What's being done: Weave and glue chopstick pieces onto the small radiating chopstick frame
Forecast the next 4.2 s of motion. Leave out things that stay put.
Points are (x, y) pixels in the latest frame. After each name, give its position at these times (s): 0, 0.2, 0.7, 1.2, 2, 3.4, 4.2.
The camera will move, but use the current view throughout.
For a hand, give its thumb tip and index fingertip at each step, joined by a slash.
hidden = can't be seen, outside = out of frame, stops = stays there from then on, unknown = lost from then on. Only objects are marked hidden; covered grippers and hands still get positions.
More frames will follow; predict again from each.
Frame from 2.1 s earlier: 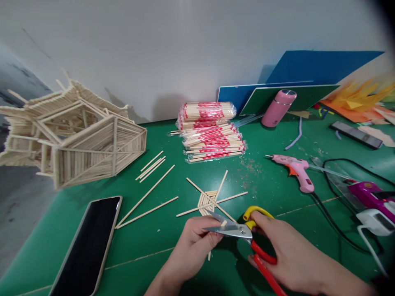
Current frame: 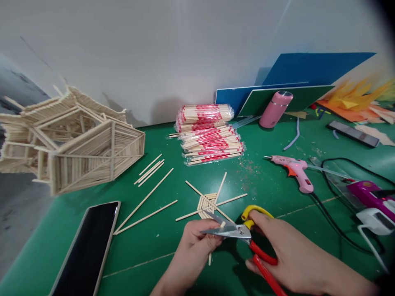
scissors with red and yellow handles: (247, 234) (247, 235) (242, 229) (245, 232) (246, 233) (270, 206) (240, 226)
short chopstick piece: (222, 225) (222, 227) (218, 221) (220, 227) (221, 225) (209, 211) (215, 217)
left hand: (225, 235)/(228, 238) (223, 235)/(225, 236) (220, 226)/(225, 229) (224, 236)/(223, 238) (224, 233)/(224, 235) (213, 214)/(217, 217) (218, 220)/(221, 218)
right hand: (250, 262)/(251, 237) (254, 260)/(253, 243) (245, 258)/(245, 228) (256, 275)/(247, 228) (252, 266)/(251, 237) (266, 221)/(269, 202) (243, 251)/(241, 221)

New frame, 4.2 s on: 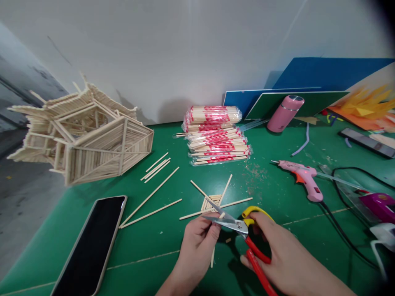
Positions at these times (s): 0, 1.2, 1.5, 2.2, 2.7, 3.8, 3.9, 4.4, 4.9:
scissors with red and yellow handles: (244, 229) (247, 231) (251, 236) (246, 229) (242, 227) (240, 228) (240, 228) (243, 221) (269, 196)
short chopstick piece: (220, 218) (222, 219) (226, 224) hidden hidden hidden hidden hidden (204, 211)
left hand: (224, 222)/(227, 220) (222, 225)/(231, 226) (227, 229)/(235, 239) (231, 208)/(235, 229) (225, 206)/(228, 227) (225, 207)/(227, 224) (225, 207)/(227, 225) (226, 204)/(230, 215) (201, 198)/(208, 212)
right hand: (247, 255)/(246, 224) (250, 260)/(248, 232) (258, 259)/(253, 240) (256, 247)/(253, 227) (252, 243)/(248, 224) (253, 245)/(246, 227) (252, 245)/(246, 230) (253, 233)/(251, 222) (274, 211)/(275, 199)

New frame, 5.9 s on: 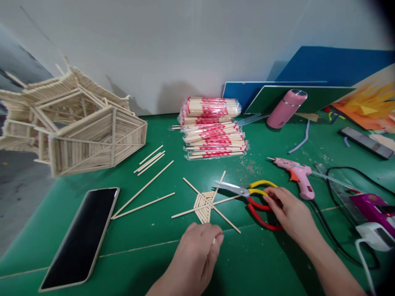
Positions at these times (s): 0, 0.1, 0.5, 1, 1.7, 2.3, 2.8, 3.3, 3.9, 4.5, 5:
scissors with red and yellow handles: (249, 194) (257, 183) (261, 181) stops
small radiating chopstick frame: (207, 204) (207, 204) (207, 204) (207, 204) (207, 204) (203, 200) (203, 197) (203, 197) (203, 196) (203, 197) (207, 200)
short chopstick piece: (214, 241) (214, 245) (219, 241) hidden hidden (172, 221) stops
tiny chopstick segment: hidden hidden hidden hidden (213, 218) (212, 215) (212, 210) (212, 209) (212, 209) hidden hidden
left hand: (219, 239)/(225, 243) (219, 246)/(225, 248) (225, 238)/(232, 251) (204, 246)/(207, 256) (204, 229)/(205, 228) (210, 224)/(212, 221) (209, 222)/(212, 218) (208, 221)/(212, 218) (209, 221)/(212, 218) (212, 221)/(214, 211) (212, 220)/(217, 220)
right hand: (267, 196)/(265, 193) (273, 194)/(272, 190) (239, 237)/(235, 227) (223, 238)/(220, 244) (220, 218)/(215, 216) (218, 217)/(214, 214) (217, 213)/(215, 213) (218, 212)/(215, 213) (217, 212)/(215, 213) (229, 219)/(222, 214) (294, 182)/(306, 176)

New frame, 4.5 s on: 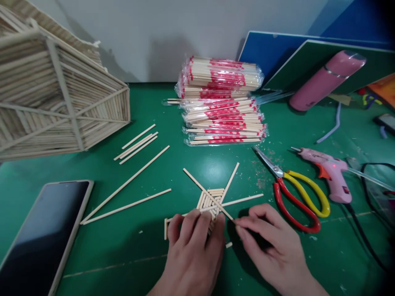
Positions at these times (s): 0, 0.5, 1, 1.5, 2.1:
pink hot glue gun: (330, 166) (329, 166) (330, 163) (320, 167) (289, 223)
left hand: (223, 233)/(225, 217) (223, 231)/(228, 230) (216, 228)/(223, 229) (219, 228)/(223, 230) (218, 238)/(224, 237)
right hand: (245, 230)/(237, 224) (331, 182)/(347, 175) (332, 178)/(336, 177) (337, 197)/(324, 183) (293, 263)/(280, 233)

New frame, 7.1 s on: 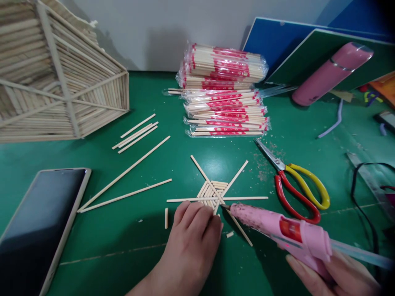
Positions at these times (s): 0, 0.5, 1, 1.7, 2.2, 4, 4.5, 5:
pink hot glue gun: hidden hidden (293, 228) (306, 207) (306, 206) (324, 160) stops
left hand: (219, 225)/(222, 225) (219, 226)/(223, 224) (221, 224)/(222, 222) (223, 218)/(225, 220) (216, 208)/(217, 211) (229, 236)/(231, 230) (221, 227)/(223, 218) (221, 226)/(223, 215)

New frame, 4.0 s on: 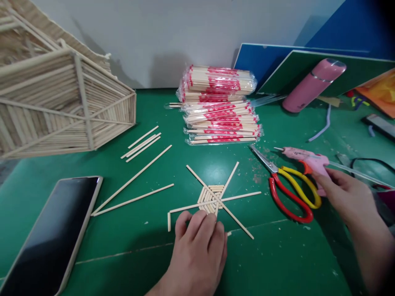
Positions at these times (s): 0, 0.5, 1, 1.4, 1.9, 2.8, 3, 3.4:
left hand: (225, 233)/(227, 229) (218, 226)/(221, 219) (218, 225)/(220, 216) (219, 223)/(220, 213) (219, 223)/(220, 213) (221, 217)/(226, 200) (219, 216)/(226, 201) (217, 213)/(224, 197)
right hand: (313, 173)/(313, 169) (229, 213)/(226, 193) (227, 210)/(225, 193) stops

